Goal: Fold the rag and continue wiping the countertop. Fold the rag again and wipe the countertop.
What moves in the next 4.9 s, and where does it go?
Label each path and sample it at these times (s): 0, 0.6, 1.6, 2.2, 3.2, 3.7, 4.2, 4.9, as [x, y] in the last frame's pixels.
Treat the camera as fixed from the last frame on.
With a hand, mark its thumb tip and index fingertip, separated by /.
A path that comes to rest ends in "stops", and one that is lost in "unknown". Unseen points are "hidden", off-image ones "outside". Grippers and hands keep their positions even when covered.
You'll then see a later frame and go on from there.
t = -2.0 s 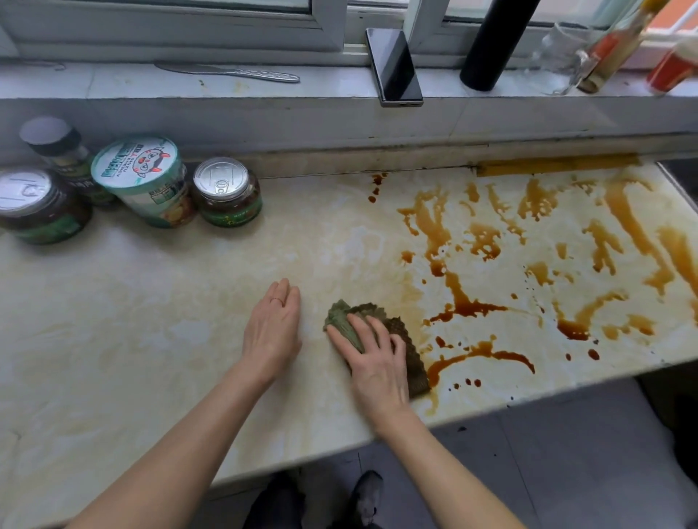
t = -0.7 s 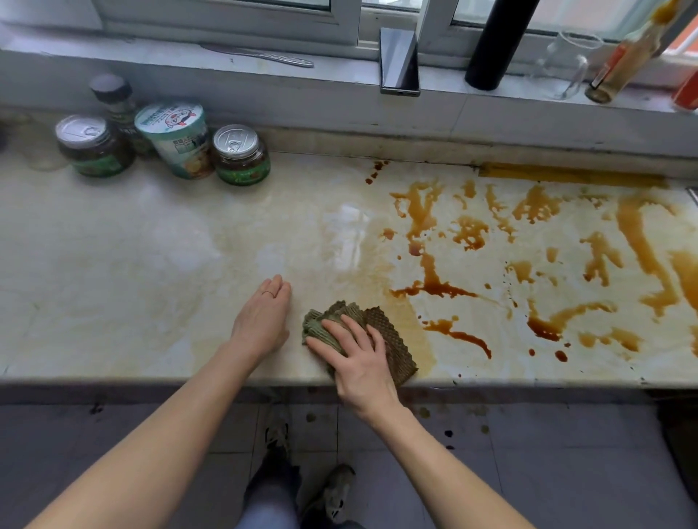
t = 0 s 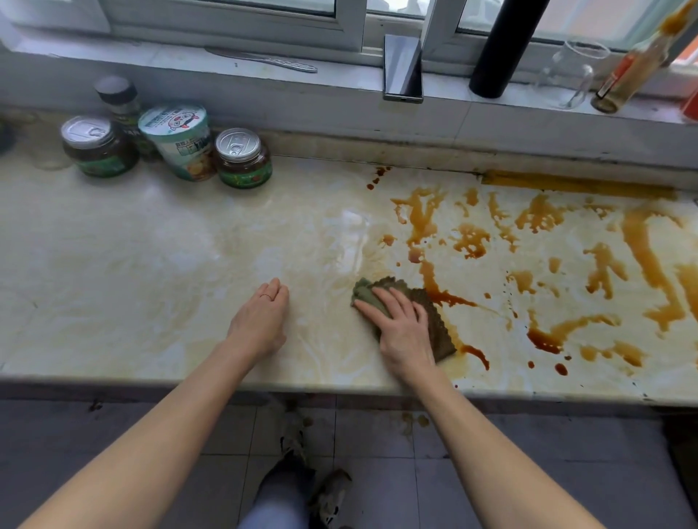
green rag: [404, 316] [396, 318] [380, 311] [345, 319] [395, 277] [384, 304] [374, 329] [439, 319]
left hand: [272, 317]/[282, 275] [364, 294]/[375, 285] [355, 298]/[362, 296] [288, 302]/[284, 281] [383, 246]/[399, 252] [370, 283]/[353, 283] [323, 292]/[325, 269] [307, 277]/[311, 264]
right hand: [381, 324]/[356, 300] [414, 309]/[418, 311] [402, 293]/[400, 297] [397, 303]/[407, 304] [430, 242]/[428, 246] [400, 271]/[393, 273] [394, 311]/[421, 298] [411, 324]/[404, 300]

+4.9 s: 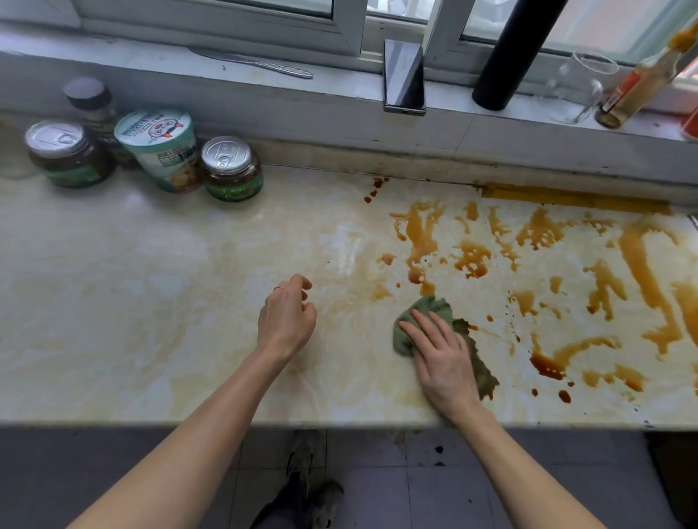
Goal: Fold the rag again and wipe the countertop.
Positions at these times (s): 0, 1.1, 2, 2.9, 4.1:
green rag: [442, 344] [435, 356] [439, 393] [439, 354] [343, 293]
left hand: [303, 300]/[308, 285] [289, 320]/[296, 298] [281, 339]/[294, 317] [281, 337]/[294, 318] [261, 282]/[269, 266]
right hand: [413, 348]/[404, 322] [409, 362]/[401, 333] [413, 433]/[399, 396] [400, 352]/[405, 322] [307, 295]/[301, 276]

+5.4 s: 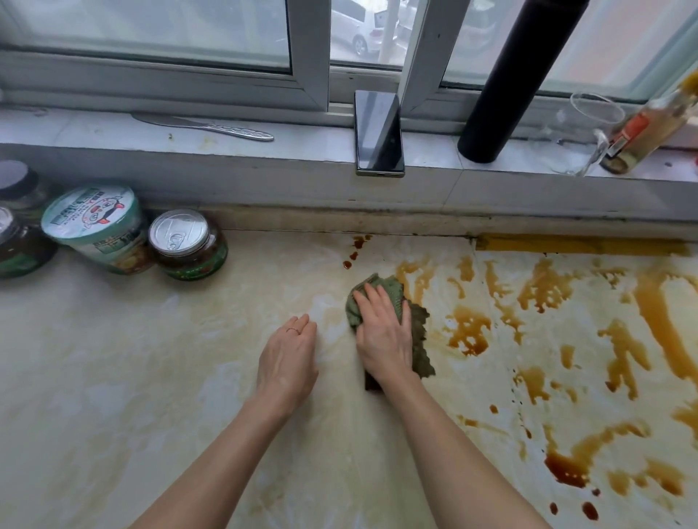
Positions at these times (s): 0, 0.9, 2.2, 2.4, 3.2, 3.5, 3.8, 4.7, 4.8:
green rag: [390, 327] [412, 301] [413, 271] [440, 269] [463, 309] [436, 332] [443, 346] [461, 392] [433, 405]
left hand: [303, 340]/[312, 317] [313, 291]/[319, 257] [324, 290]/[318, 261] [324, 295]/[318, 263] [326, 296]/[320, 263] [324, 295]/[318, 263] [325, 296]/[321, 263] [324, 300]/[322, 266] [324, 307]/[327, 271]
right hand: [363, 318]/[358, 285] [384, 285]/[388, 261] [383, 261]/[390, 242] [414, 255]/[426, 238] [445, 302]/[434, 271] [420, 333]/[403, 299] [410, 332]/[412, 305] [442, 372]/[433, 344] [405, 395]/[394, 365]

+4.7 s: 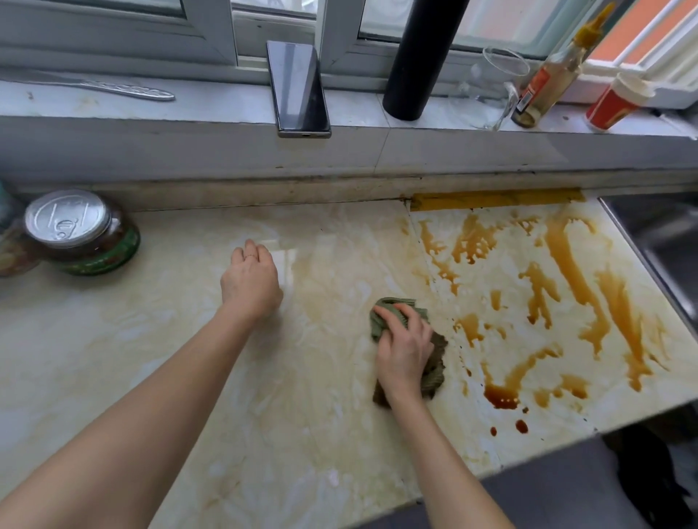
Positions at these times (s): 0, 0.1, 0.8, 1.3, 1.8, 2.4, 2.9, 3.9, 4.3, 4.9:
green rag: [408, 349] [383, 366] [447, 380] [426, 382] [345, 372] [229, 398] [309, 407] [123, 493] [262, 503] [468, 465]
left hand: [262, 280]/[255, 244] [262, 287]/[261, 249] [319, 361]/[322, 306] [318, 408]/[314, 355] [246, 441]/[235, 387] [127, 486]/[112, 425] [131, 508]/[115, 443] outside outside/[98, 518] outside/[295, 499]
right hand: [389, 334]/[378, 309] [356, 362]/[342, 335] [412, 367]/[409, 361] [388, 380]/[378, 374] [311, 378]/[287, 340] [189, 429]/[149, 421] [276, 419]/[242, 420] outside outside [449, 497]/[437, 499]

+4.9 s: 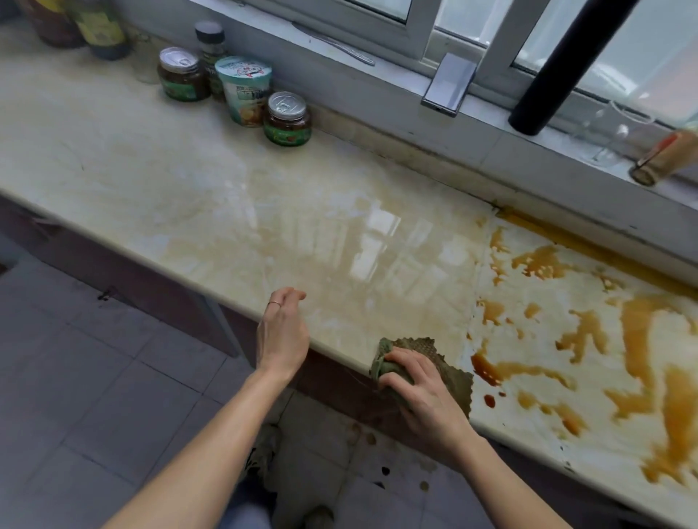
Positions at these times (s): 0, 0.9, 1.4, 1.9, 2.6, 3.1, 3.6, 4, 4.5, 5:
green rag: [423, 376] [481, 406] [510, 426] [495, 392] [491, 372] [500, 354] [504, 335] [509, 315] [501, 289] [494, 248]
left hand: [287, 317]/[301, 293] [336, 340]/[352, 315] [368, 346]/[383, 322] [391, 350]/[405, 327] [391, 346]/[403, 322] [408, 312]/[411, 313] [422, 285]/[437, 273] [437, 265]/[453, 243] [447, 248]/[463, 222] [456, 235]/[465, 210]
right hand: [395, 390]/[385, 381] [450, 423]/[445, 409] [487, 435]/[476, 423] [463, 383]/[459, 356] [458, 354]/[454, 326] [461, 328]/[467, 305] [471, 307]/[478, 285] [480, 288]/[490, 267] [475, 262]/[486, 245] [472, 221]/[475, 208]

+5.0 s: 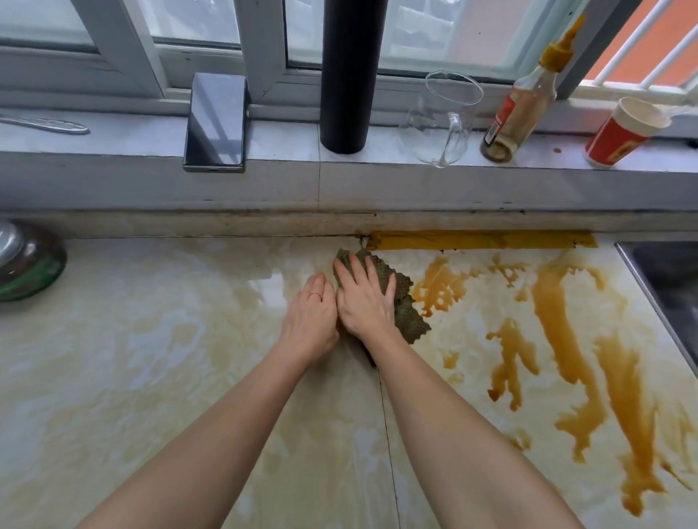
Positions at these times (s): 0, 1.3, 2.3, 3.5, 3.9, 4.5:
green rag: [380, 301] [398, 316] [448, 398] [451, 476] [445, 505] outside
left hand: [328, 311]/[326, 270] [315, 311]/[325, 267] [314, 312]/[324, 271] [383, 406]/[391, 361] [358, 441]/[370, 385] [345, 474]/[352, 416]
right hand: [339, 281]/[338, 257] [362, 298]/[369, 268] [406, 383]/[405, 350] [399, 473]/[391, 426] [391, 510]/[367, 464] outside/[406, 527]

